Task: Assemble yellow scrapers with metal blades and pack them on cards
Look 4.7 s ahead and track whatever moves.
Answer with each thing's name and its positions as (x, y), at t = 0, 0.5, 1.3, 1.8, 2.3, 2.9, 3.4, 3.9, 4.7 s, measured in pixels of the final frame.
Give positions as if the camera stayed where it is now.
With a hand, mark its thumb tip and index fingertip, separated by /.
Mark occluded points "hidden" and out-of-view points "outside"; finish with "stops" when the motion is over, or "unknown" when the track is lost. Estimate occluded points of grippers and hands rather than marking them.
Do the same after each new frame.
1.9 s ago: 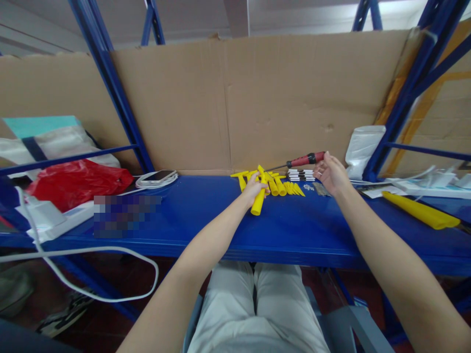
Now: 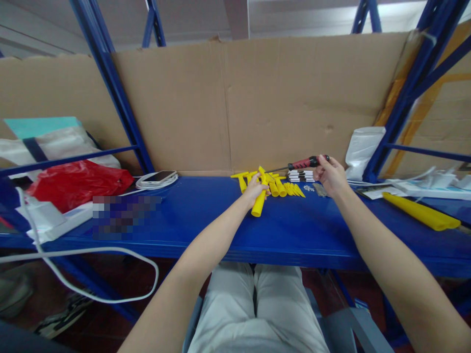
red and black screwdriver: (302, 164) (303, 164) (309, 166) (290, 183) (279, 199) stops
left hand: (269, 187)/(263, 172) (270, 187)/(263, 173) (268, 185)/(261, 168) (262, 188)/(261, 175) (265, 192)/(264, 180) stops
right hand: (317, 153)/(321, 160) (318, 153)/(324, 161) (322, 152)/(330, 163) (298, 167)/(308, 175) (289, 199)/(297, 200) (333, 188)/(334, 183) unknown

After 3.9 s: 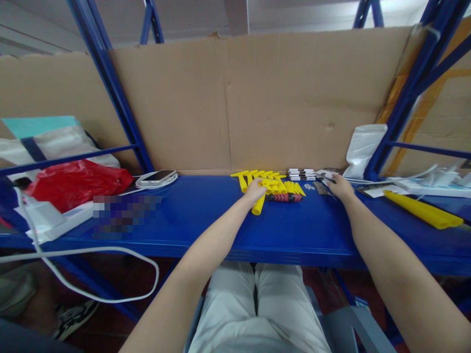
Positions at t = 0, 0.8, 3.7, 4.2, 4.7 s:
yellow scraper: (261, 198) (260, 199) (291, 203) stops
black and white packaging card: (327, 176) (331, 176) (277, 172) (272, 181) (270, 181)
left hand: (264, 190)/(264, 180) (264, 190)/(264, 180) (272, 173)/(270, 168) unknown
right hand: (326, 181)/(329, 176) (339, 180)/(342, 178) (287, 172)/(292, 174) (281, 184)/(282, 176) (277, 191)/(273, 184)

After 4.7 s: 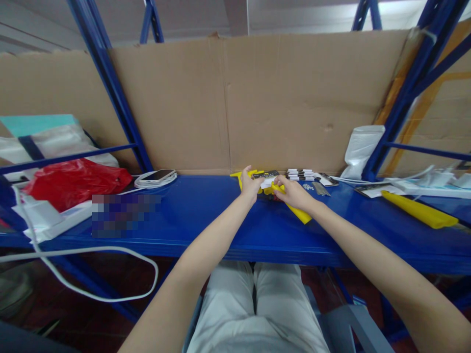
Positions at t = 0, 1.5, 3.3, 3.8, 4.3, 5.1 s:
yellow scraper: (291, 204) (404, 212) (407, 212) (407, 212) (404, 208) (404, 208)
black and white packaging card: (269, 180) (368, 191) stops
yellow scraper handle: (240, 181) (240, 181) (240, 181) (240, 180) (238, 181) (284, 187)
left hand: (263, 179)/(251, 164) (266, 176)/(258, 168) (267, 177)/(260, 170) (251, 186)/(245, 176) (245, 190)/(239, 178) (273, 195)/(285, 183)
right hand: (276, 191)/(271, 184) (378, 200)/(376, 196) (380, 194)/(377, 189) (379, 193)/(378, 189) (330, 176)/(334, 177) (296, 178)/(298, 167)

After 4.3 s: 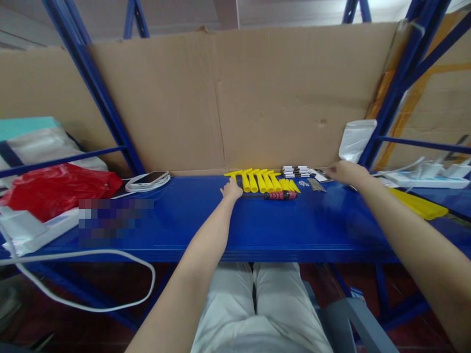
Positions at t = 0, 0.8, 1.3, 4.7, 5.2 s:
yellow scraper handle: (234, 180) (280, 185) (278, 175) (265, 174) (268, 182)
metal scraper blade: hidden hidden hidden (315, 173) (278, 170)
left hand: (241, 189)/(235, 178) (269, 193)/(281, 181) (271, 186)/(278, 174) (261, 187)/(266, 174) (263, 188)/(268, 177)
right hand: (325, 171)/(329, 172) (291, 175)/(293, 164) (292, 171)/(291, 169) (311, 174)/(317, 178) (283, 174)/(283, 177)

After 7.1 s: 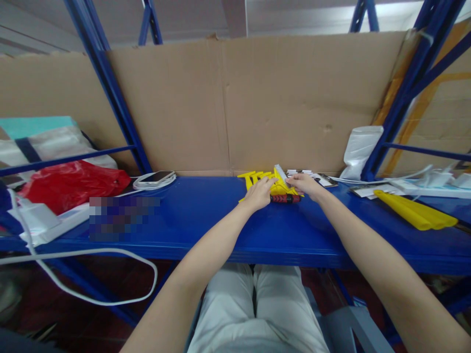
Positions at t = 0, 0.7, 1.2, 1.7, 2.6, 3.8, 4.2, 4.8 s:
yellow clamp plate: hidden hidden hidden hidden (299, 189) (306, 176) (295, 174) (286, 183)
right hand: (283, 178)/(289, 184) (284, 179)/(289, 185) (279, 182)/(286, 186) (291, 179)/(292, 182) (299, 190)/(302, 191) (309, 172)/(305, 173) (297, 173)/(294, 173) (281, 176)/(284, 181)

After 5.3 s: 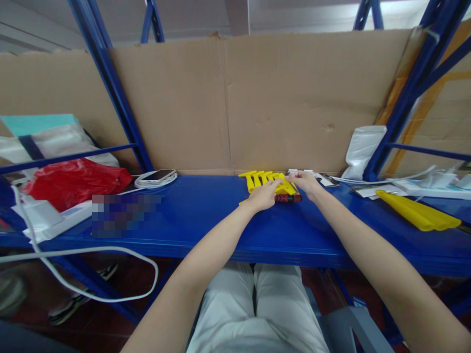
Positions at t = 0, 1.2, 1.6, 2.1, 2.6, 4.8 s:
yellow scraper handle: (274, 189) (274, 192) (274, 192) (272, 192) (272, 191) (258, 185)
yellow clamp plate: (287, 184) (286, 186) (287, 187) (288, 189) (290, 188) (267, 167)
left hand: (273, 194)/(284, 182) (273, 194)/(282, 188) (273, 195)/(283, 189) (273, 194)/(284, 191) (274, 193)/(285, 190) (267, 177)/(271, 172)
right hand: (283, 174)/(291, 180) (306, 192)/(306, 195) (288, 177)/(289, 179) (284, 179)/(287, 182) (282, 179)/(287, 179) (313, 184)/(313, 188)

